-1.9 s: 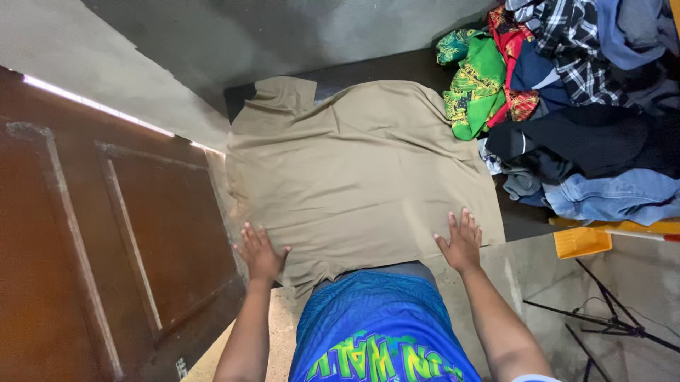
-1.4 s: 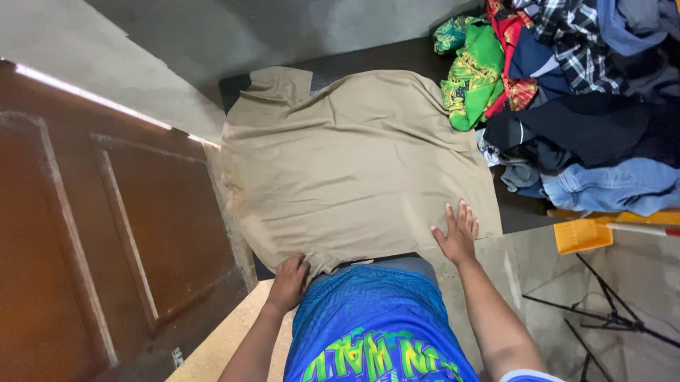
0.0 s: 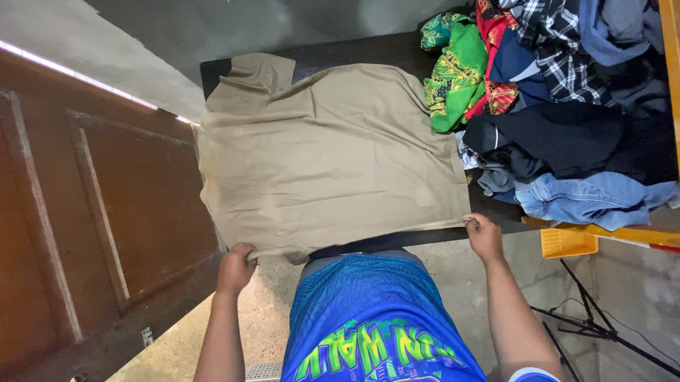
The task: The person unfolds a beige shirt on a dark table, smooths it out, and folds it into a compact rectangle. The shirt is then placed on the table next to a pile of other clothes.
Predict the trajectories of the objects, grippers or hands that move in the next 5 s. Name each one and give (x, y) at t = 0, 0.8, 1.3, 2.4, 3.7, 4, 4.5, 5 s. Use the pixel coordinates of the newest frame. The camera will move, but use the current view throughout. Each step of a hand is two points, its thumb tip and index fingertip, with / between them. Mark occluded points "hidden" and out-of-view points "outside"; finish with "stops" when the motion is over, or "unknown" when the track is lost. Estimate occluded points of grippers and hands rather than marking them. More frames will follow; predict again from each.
beige T-shirt: (331, 161) (329, 146) (330, 147) (329, 152) (322, 175) (323, 179) (322, 171) (315, 165)
left hand: (255, 259)/(254, 249) (232, 192)/(227, 188) (233, 180)/(231, 176) (241, 231)/(223, 226) (281, 205)/(270, 184) (287, 209)/(273, 184) (275, 172)/(263, 149) (280, 173)/(263, 151)
right hand: (469, 221)/(467, 215) (472, 176)/(474, 174) (468, 168)/(472, 166) (438, 210)/(451, 193) (314, 209)/(311, 188) (343, 186)/(347, 158) (305, 182)/(308, 155) (392, 128)/(405, 103)

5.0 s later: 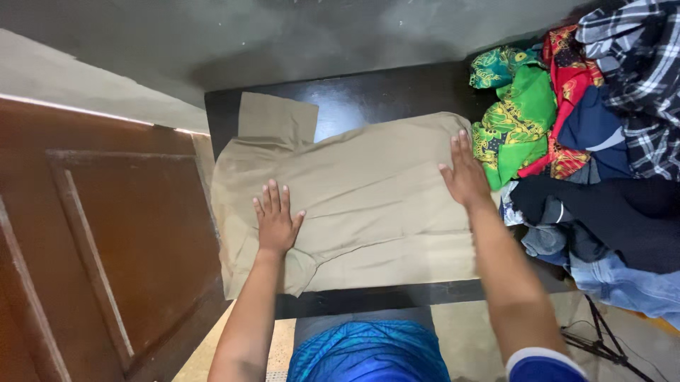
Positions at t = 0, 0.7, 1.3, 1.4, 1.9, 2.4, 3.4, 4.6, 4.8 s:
left hand: (303, 211)/(283, 185) (294, 239)/(267, 223) (304, 241)/(290, 224) (324, 251)/(321, 235) (345, 254)/(342, 248) (341, 251)/(338, 246) (388, 276)/(391, 247) (278, 249)/(257, 259) (274, 255)/(258, 255)
right hand: (437, 163)/(454, 134) (350, 266)/(342, 241) (485, 227)/(482, 209) (489, 236)/(486, 218) (491, 237)/(491, 231) (490, 232)/(494, 228) (398, 290)/(398, 261) (465, 257)/(480, 231) (471, 263)/(485, 237)

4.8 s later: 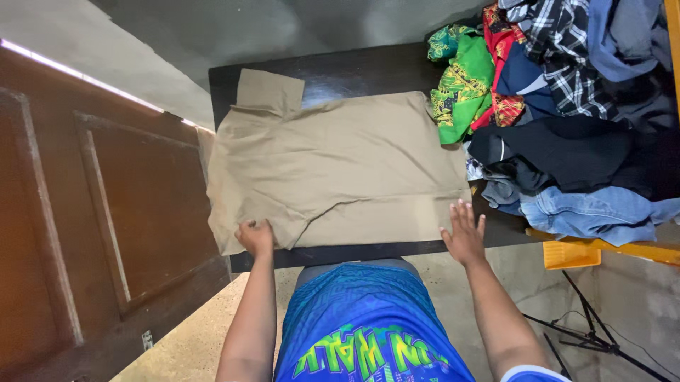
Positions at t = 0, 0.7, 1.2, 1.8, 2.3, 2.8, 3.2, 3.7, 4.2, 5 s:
beige T-shirt: (333, 170) (347, 178) (349, 184) (353, 182) (353, 181) (352, 180) (351, 180) (349, 179) (343, 178) (329, 173)
left hand: (265, 221)/(251, 221) (267, 227)/(257, 225) (275, 215)/(271, 217) (267, 241)/(256, 236) (258, 256)/(258, 249) (261, 250)/(259, 249) (257, 243)/(254, 243) (263, 242)/(254, 244) (251, 244)/(241, 246) (311, 219)/(312, 207)
right hand: (442, 229)/(454, 204) (426, 225)/(438, 204) (334, 263)/(330, 259) (335, 236)/(339, 213) (326, 204)/(336, 202) (341, 194)/(343, 185) (344, 205)/(357, 191) (348, 240)/(362, 213) (372, 234)/(385, 207) (449, 222)/(458, 203)

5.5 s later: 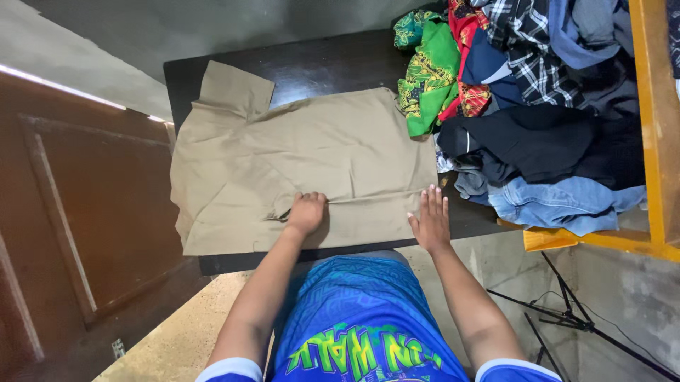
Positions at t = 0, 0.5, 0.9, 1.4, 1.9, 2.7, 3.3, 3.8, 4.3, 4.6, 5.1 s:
beige T-shirt: (303, 167) (302, 167) (302, 168) (303, 167) (304, 173) (305, 181) (307, 189) (307, 189) (305, 188) (301, 189) (297, 190)
left hand: (321, 204)/(319, 202) (305, 197)/(298, 194) (373, 235)/(375, 211) (297, 235)/(289, 214) (247, 246)/(233, 228) (236, 255)/(218, 238) (251, 193)/(240, 177) (248, 195)/(242, 184) (244, 192)/(241, 188) (238, 211)/(236, 208) (226, 256)/(226, 251)
right hand: (409, 215)/(425, 191) (410, 213)/(425, 187) (408, 215)/(425, 189) (409, 216)/(425, 190) (412, 218)/(429, 193) (420, 224)/(438, 196) (286, 223)/(302, 206) (289, 213)/(297, 202) (298, 223)/(301, 211) (300, 220)/(300, 213) (300, 233)/(297, 230)

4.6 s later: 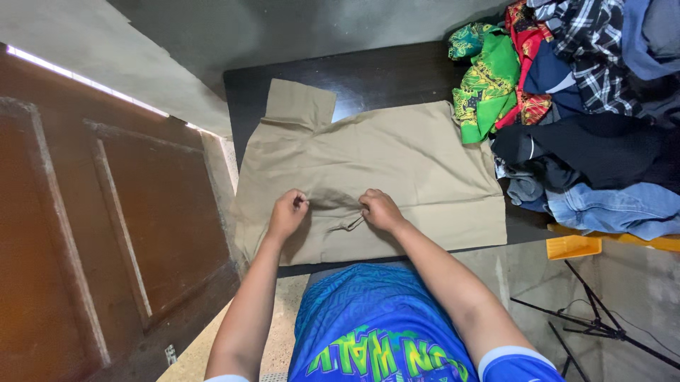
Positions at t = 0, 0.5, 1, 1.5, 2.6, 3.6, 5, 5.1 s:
left hand: (306, 202)/(304, 200) (300, 245)/(301, 240) (308, 243)/(306, 230) (300, 233)/(289, 210) (285, 193)/(297, 190) (296, 243)/(273, 225) (320, 243)/(311, 220) (327, 238)/(321, 214)
right hand: (363, 213)/(363, 205) (367, 224)/(364, 222) (363, 233)/(355, 219) (356, 251)/(346, 224) (361, 203)/(359, 203) (319, 236)/(312, 215) (330, 250)/(323, 223) (336, 259)/(328, 233)

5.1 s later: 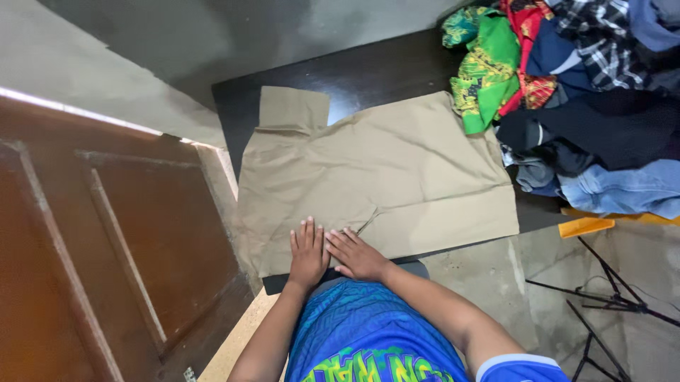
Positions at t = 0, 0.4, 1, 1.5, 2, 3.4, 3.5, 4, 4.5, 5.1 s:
beige T-shirt: (370, 184) (354, 185) (345, 193) (344, 194) (345, 200) (348, 212) (351, 213) (355, 220) stops
left hand: (327, 249)/(319, 225) (321, 253)/(304, 229) (321, 226)/(303, 205) (318, 222)/(305, 204) (291, 189)/(277, 172) (269, 220)/(266, 213) (275, 224)/(270, 215) (266, 223)/(262, 213) (269, 221)/(256, 212) (302, 252)/(287, 239)
right hand: (337, 271)/(327, 244) (360, 253)/(360, 223) (360, 208)/(357, 181) (409, 167)/(423, 145) (373, 171)/(371, 146) (465, 168)/(462, 159) (463, 173)/(461, 164) (472, 189)/(469, 183) (470, 176)/(487, 168) (473, 182)/(481, 169)

